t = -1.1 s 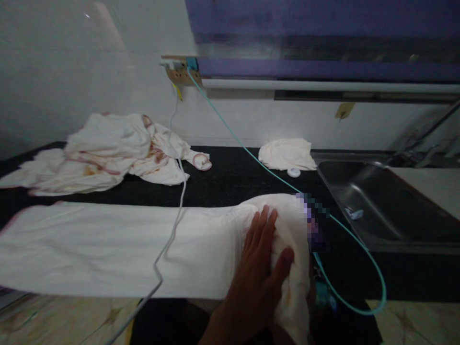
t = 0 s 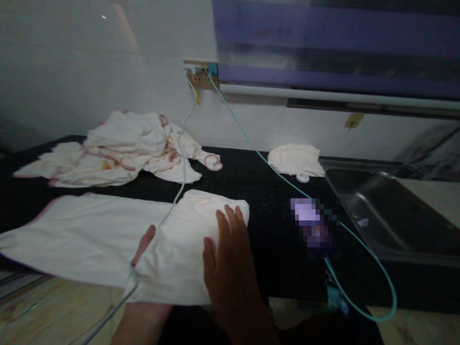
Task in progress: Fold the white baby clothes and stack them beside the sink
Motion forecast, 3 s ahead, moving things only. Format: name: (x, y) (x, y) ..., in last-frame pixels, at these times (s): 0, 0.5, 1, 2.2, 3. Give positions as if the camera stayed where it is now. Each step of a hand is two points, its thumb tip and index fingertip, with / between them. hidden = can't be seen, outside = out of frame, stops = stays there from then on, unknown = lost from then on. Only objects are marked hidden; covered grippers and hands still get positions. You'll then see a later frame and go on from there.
white baby garment with pink edging: (155, 244) (153, 243) (177, 246) (188, 244) (190, 243)
right hand: (213, 240)/(215, 210) (183, 250)/(201, 221) (228, 253)/(234, 225) (247, 263)/(247, 239) (282, 282)/(294, 252)

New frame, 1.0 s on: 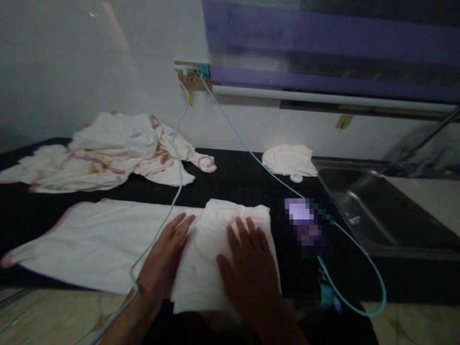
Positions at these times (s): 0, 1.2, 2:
white baby garment with pink edging: (169, 251) (180, 249) (182, 247)
left hand: (189, 226)/(185, 211) (230, 236)/(230, 214) (264, 240)/(259, 254)
right hand: (222, 256)/(228, 228) (242, 265)/(241, 241) (276, 283)/(288, 252)

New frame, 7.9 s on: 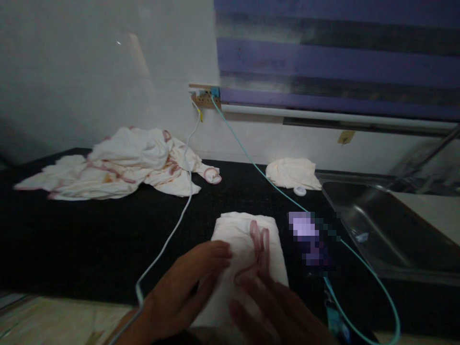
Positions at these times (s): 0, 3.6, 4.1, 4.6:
white baby garment with pink edging: (243, 268) (290, 168) stops
left hand: (210, 276)/(231, 259) (288, 170)/(289, 165) (292, 166)/(294, 158) (263, 163)/(268, 143)

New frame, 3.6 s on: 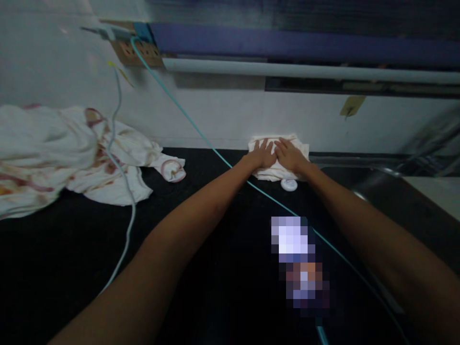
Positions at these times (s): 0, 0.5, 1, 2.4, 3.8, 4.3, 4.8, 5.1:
white baby bodysuit with pink trim: (43, 142) (43, 142) (43, 142) (43, 142) (37, 144) (35, 143) (61, 203) (76, 236)
left hand: (276, 156)/(278, 149) (280, 151)/(282, 139) (223, 155)/(231, 118) (184, 315)/(206, 276) (85, 155)/(87, 145) outside unknown

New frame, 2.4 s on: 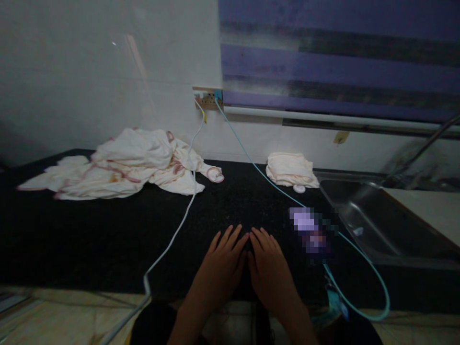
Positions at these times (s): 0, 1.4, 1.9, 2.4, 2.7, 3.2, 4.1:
white baby bodysuit with pink trim: (135, 149) (133, 153) (132, 152) (143, 192) (149, 216) (183, 253) (197, 259)
left hand: (241, 255)/(249, 238) (174, 160)/(172, 154) (122, 118)/(130, 132) unknown
right hand: (253, 253)/(246, 235) (251, 255)/(246, 239) (251, 255)/(246, 239) (251, 255)/(247, 239) (252, 254)/(246, 238) (259, 263)/(246, 235) (259, 254)/(256, 239)

